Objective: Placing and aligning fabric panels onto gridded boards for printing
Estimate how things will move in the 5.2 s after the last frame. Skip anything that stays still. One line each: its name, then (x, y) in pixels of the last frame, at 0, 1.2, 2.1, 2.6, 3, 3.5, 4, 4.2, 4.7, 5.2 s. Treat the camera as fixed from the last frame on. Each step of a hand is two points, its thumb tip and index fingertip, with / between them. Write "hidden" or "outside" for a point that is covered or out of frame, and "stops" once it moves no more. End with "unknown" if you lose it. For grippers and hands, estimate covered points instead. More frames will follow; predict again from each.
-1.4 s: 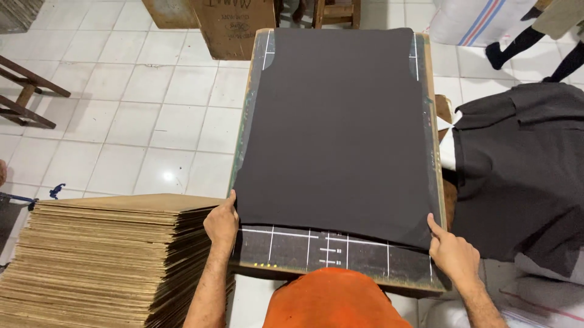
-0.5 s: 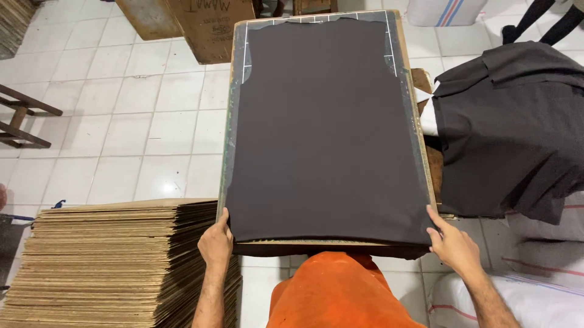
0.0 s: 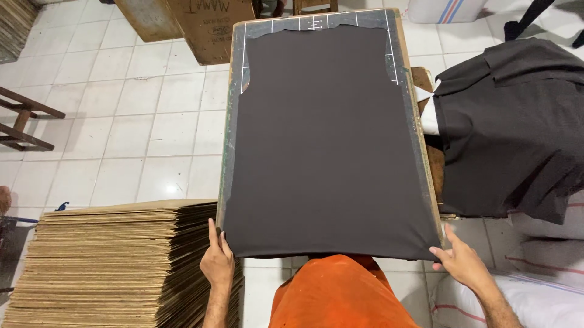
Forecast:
dark grey fabric shirt panel: (324, 141) (323, 150) (325, 142) (325, 142) (334, 149) (324, 136) stops
left hand: (223, 235)/(209, 222) (224, 254)/(209, 242) (190, 238)/(171, 237) (235, 104)/(226, 93) (255, 57)/(245, 53) (287, 54)/(271, 38) (371, 169)/(366, 143) (378, 210)/(382, 181) (254, 160)/(236, 151) (321, 216)/(309, 195)
right hand: (433, 249)/(447, 226) (430, 267)/(441, 248) (466, 226)/(471, 221) (401, 68)/(410, 64) (382, 43)/(389, 45) (377, 38)/(391, 28) (367, 116)/(390, 99) (384, 137)/(409, 120) (369, 208)/(384, 181) (343, 252)/(329, 239)

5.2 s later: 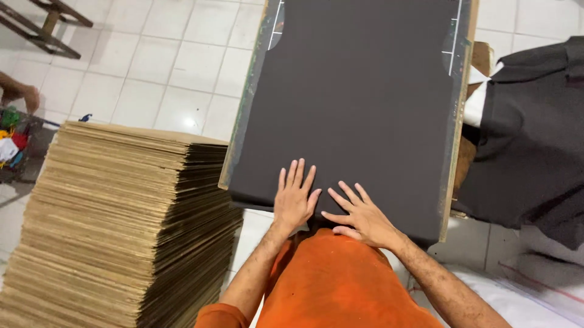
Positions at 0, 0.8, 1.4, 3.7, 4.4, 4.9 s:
black gridded board with tan back: (151, 132) (151, 132) (151, 132) (275, 88) (361, 89) (360, 87)
left hand: (320, 190)/(313, 166) (201, 212)/(192, 199) (122, 305)/(103, 311) (201, 165)/(201, 169) (252, 135)/(244, 135) (249, 143)/(237, 135)
right hand: (332, 231)/(322, 215) (217, 195)/(212, 194) (162, 134)/(168, 133) (397, 204)/(401, 200) (459, 184)/(469, 180) (447, 191)/(466, 181)

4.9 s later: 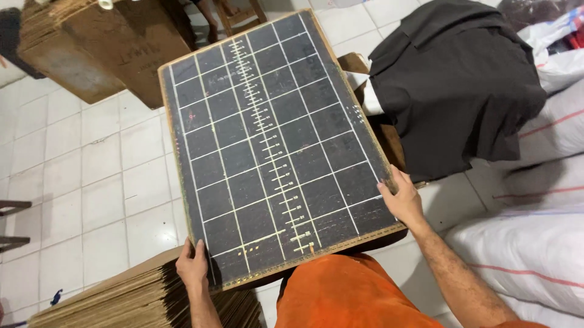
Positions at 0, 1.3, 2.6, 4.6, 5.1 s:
black gridded board with tan back: (269, 141) (263, 137) (304, 163) stops
dark grey fabric shirt panel: (452, 82) (452, 82) (460, 110) outside (273, 183)
left hand: (201, 243)/(187, 241) (197, 222)/(188, 227) (364, 196)/(345, 173) outside outside
right hand: (381, 184)/(392, 167) (379, 182)/(392, 165) (418, 169)/(420, 166) unknown

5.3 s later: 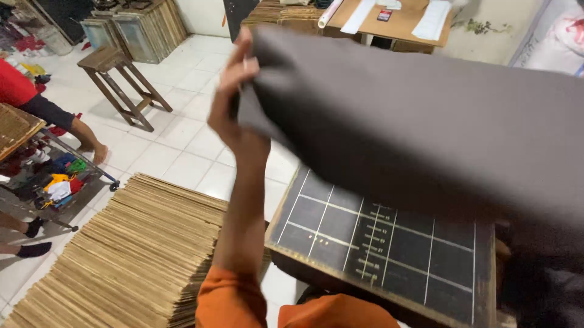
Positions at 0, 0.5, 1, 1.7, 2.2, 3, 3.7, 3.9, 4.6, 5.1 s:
dark grey fabric shirt panel: (429, 128) (408, 134) (439, 88) (399, 145) (394, 166) (405, 114) (393, 170) (390, 177) (387, 186) (382, 196)
left hand: (255, 82)/(263, 68) (307, 164)/(325, 148) (315, 48)/(332, 46) (304, 169)/(309, 161) (298, 185)/(303, 181) (317, 125)/(323, 117) (279, 214)/(287, 202) (272, 225)/(282, 212) (265, 239)/(274, 226) (259, 246)/(250, 229)

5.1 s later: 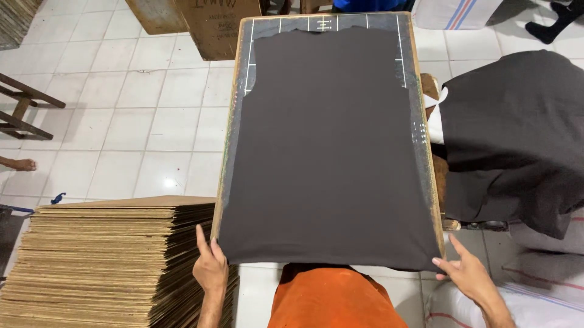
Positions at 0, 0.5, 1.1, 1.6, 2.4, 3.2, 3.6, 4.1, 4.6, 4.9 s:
dark grey fabric shirt panel: (326, 146) (326, 156) (329, 158) (329, 148) (327, 149) (325, 147) (329, 146) stops
left hand: (214, 241)/(197, 229) (211, 255)/(191, 245) (214, 258)/(197, 247) (217, 255)/(200, 245) (204, 217)/(194, 211) (285, 208)/(266, 187) stops
right hand: (436, 260)/(451, 235) (430, 276)/(437, 249) (426, 275)/(428, 258) (427, 272)/(434, 267) (465, 257)/(459, 258) (414, 149)/(419, 152) (403, 128)/(421, 120) (407, 114)/(427, 104) (406, 111)/(415, 111) (412, 110)/(418, 108)

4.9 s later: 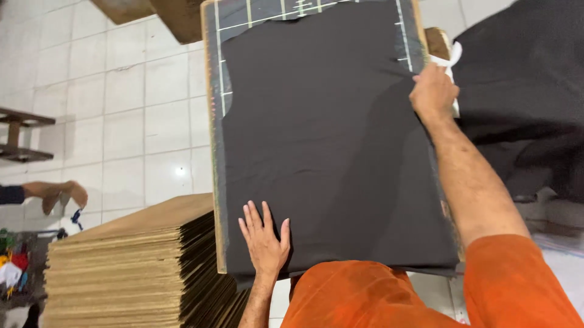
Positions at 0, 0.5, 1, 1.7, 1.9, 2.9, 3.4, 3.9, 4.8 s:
dark grey fabric shirt panel: (328, 137) (324, 142) (324, 141) (323, 156) (324, 151) (324, 151) (327, 158) (336, 146) (326, 143)
left hand: (287, 221)/(263, 203) (287, 220)/(264, 201) (329, 167)/(308, 142) (421, 152)/(431, 131) (423, 167)/(432, 147) (374, 221)/(374, 192) (347, 219)/(341, 194) (345, 211)/(340, 189) (343, 215)/(338, 190)
right hand: (419, 81)/(426, 77) (404, 77)/(415, 79) (418, 112)/(443, 87) (431, 151)/(462, 126) (425, 187)/(454, 158) (426, 109)/(430, 94) (387, 6)/(397, 5) (392, 1)/(399, 0) (309, 30)/outside

